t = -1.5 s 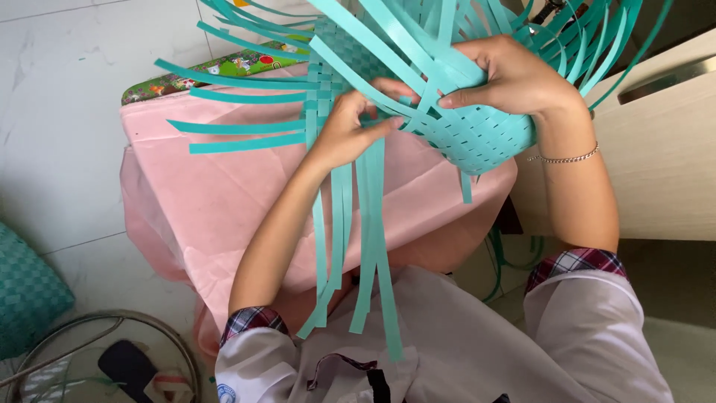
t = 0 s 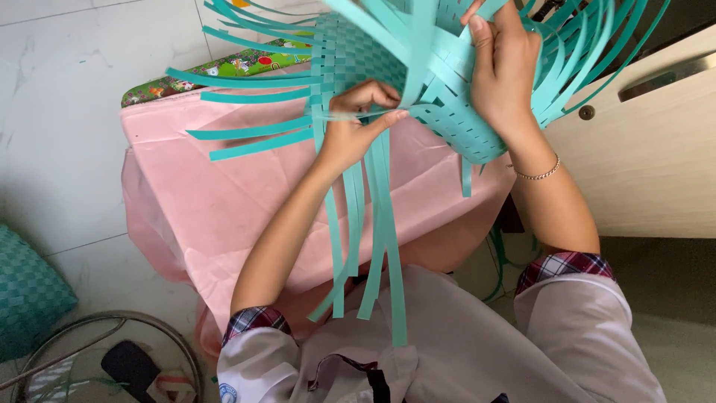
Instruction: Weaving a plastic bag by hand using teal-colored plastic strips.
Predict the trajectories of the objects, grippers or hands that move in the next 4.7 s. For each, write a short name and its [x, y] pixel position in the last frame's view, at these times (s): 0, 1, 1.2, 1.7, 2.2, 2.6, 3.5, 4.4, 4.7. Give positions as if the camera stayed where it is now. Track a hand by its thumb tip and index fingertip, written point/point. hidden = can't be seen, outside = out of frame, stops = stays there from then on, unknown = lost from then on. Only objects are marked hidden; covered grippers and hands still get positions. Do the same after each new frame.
partly woven teal plastic bag: [431, 62] [432, 61] [434, 60] [424, 63] [424, 63] [422, 64] [423, 63] [417, 67] [418, 67]
left hand: [405, 112]/[389, 115] [415, 136]/[421, 136] [412, 125]/[428, 122] [401, 108]/[404, 99] [398, 102]/[364, 87] [389, 101]/[334, 64] [402, 114]/[398, 112] [393, 99]/[383, 81] [401, 105]/[390, 104]
right hand: [481, 15]/[467, 25] [499, 4]/[482, 18] [490, 10]/[479, 21] [418, 96]/[439, 93] [412, 102]/[422, 77] [418, 122]/[420, 109] [414, 96]/[437, 95] [423, 106]/[419, 105] [420, 99]/[430, 106]

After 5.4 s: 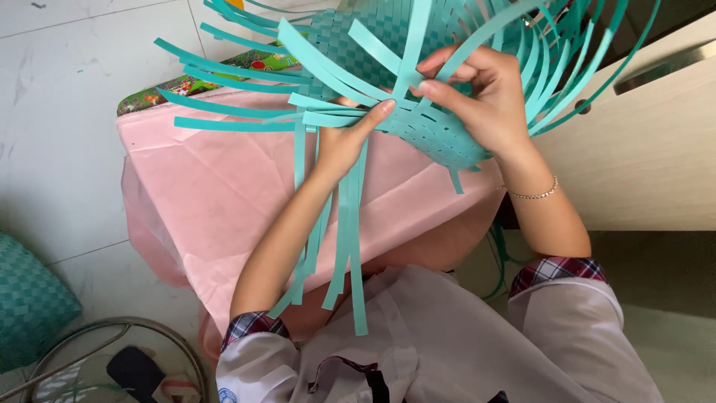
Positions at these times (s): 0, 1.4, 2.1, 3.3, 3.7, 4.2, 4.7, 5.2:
partly woven teal plastic bag: [414, 67] [408, 68] [408, 72] [429, 71] [446, 70] [442, 75] [435, 75] [436, 70]
left hand: [388, 105]/[387, 104] [379, 102]/[387, 96] [384, 151]/[382, 135] [369, 156]/[369, 125] [292, 110]/[295, 79] [448, 143]/[455, 112] [445, 148]/[455, 127] [438, 152]/[462, 135]
right hand: [422, 84]/[428, 77] [422, 61]/[440, 77] [421, 87]/[440, 87] outside/[540, 389] [575, 168]/[571, 172] [493, 156]/[504, 143] [458, 177]/[473, 156] [462, 165]/[471, 150]

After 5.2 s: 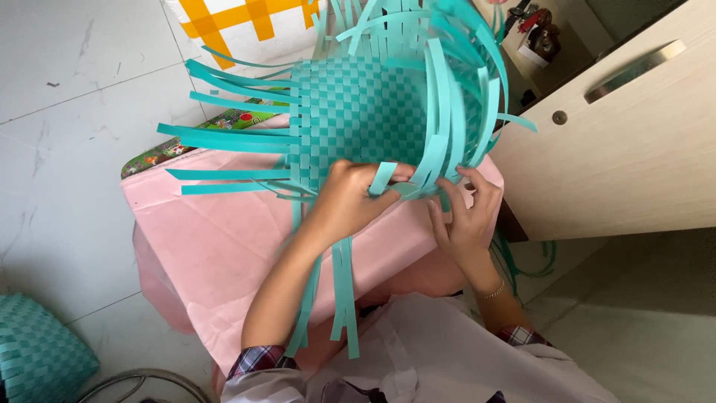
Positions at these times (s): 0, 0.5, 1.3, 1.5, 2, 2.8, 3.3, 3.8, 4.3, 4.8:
partly woven teal plastic bag: [389, 112] [390, 112] [381, 120] [366, 122] [378, 113] [382, 104] [384, 99] [385, 97] [383, 100] [376, 100]
left hand: [401, 187]/[418, 170] [407, 192]/[418, 159] [383, 178]/[387, 180] [370, 189]/[373, 190] [377, 242]/[369, 210] [354, 198]/[348, 194] [362, 178]/[348, 176] [328, 167]/[353, 170] [354, 140]/[343, 142] [352, 143]/[305, 154]
right hand: [431, 194]/[437, 179] [430, 198]/[435, 187] [368, 204]/[390, 184] [351, 190]/[368, 161] [383, 186]/[394, 189] [393, 136]/[396, 109] [406, 121]/[397, 81] [409, 115]/[459, 75] [388, 127]/[442, 116] [374, 156]/[368, 132]

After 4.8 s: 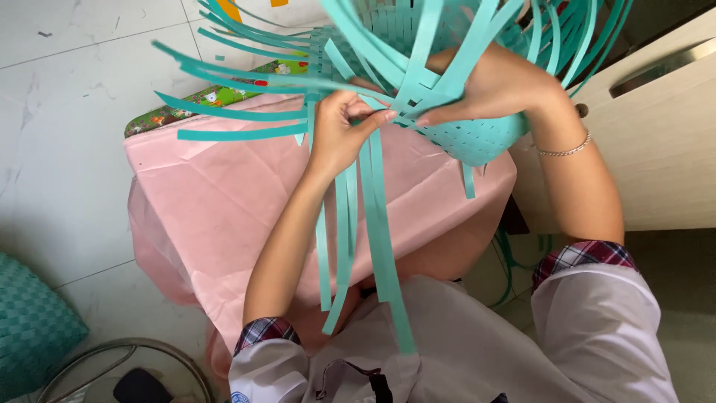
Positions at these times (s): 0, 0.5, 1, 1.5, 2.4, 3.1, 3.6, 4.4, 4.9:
left hand: [393, 112]/[342, 119] [392, 99]/[364, 104] [390, 105]/[373, 82] [406, 116]/[384, 115] [396, 106]/[369, 125] [402, 111]/[387, 108] [398, 115]/[394, 113] [389, 101]/[372, 116] [400, 114]/[394, 116]
right hand: [419, 126]/[413, 100] [424, 107]/[427, 53] [428, 122]/[476, 100] [424, 109]/[431, 102] [405, 103]/[425, 101] [417, 102]/[420, 75] [418, 74]/[443, 77] [423, 123]/[415, 115] [426, 73]/[414, 51]

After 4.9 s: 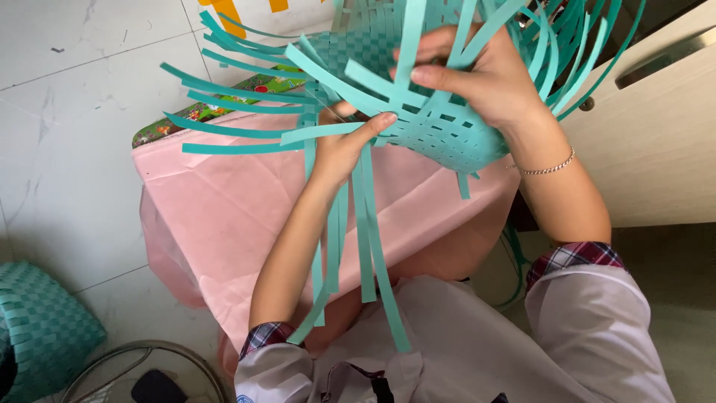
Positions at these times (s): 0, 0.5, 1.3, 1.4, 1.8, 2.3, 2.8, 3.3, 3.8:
partly woven teal plastic bag: [423, 74] [422, 73] [402, 84] [384, 75] [355, 89] [368, 88] [396, 83] [441, 86] [436, 83]
left hand: [392, 117]/[386, 118] [322, 75]/[293, 53] [341, 158]/[344, 160] [337, 160]/[343, 162] [324, 169]/[339, 175] [362, 159]/[366, 165] [359, 169]/[348, 155] [369, 175]/[384, 146] [421, 159]/[419, 142]
right hand: [413, 76]/[400, 54] [440, 43]/[511, 78] [389, 173]/[400, 155] [378, 166]/[385, 169] [382, 164]/[391, 169] [396, 155]/[393, 152] [579, 144]/[546, 138] [524, 160]/[509, 153] [491, 159]/[493, 149]

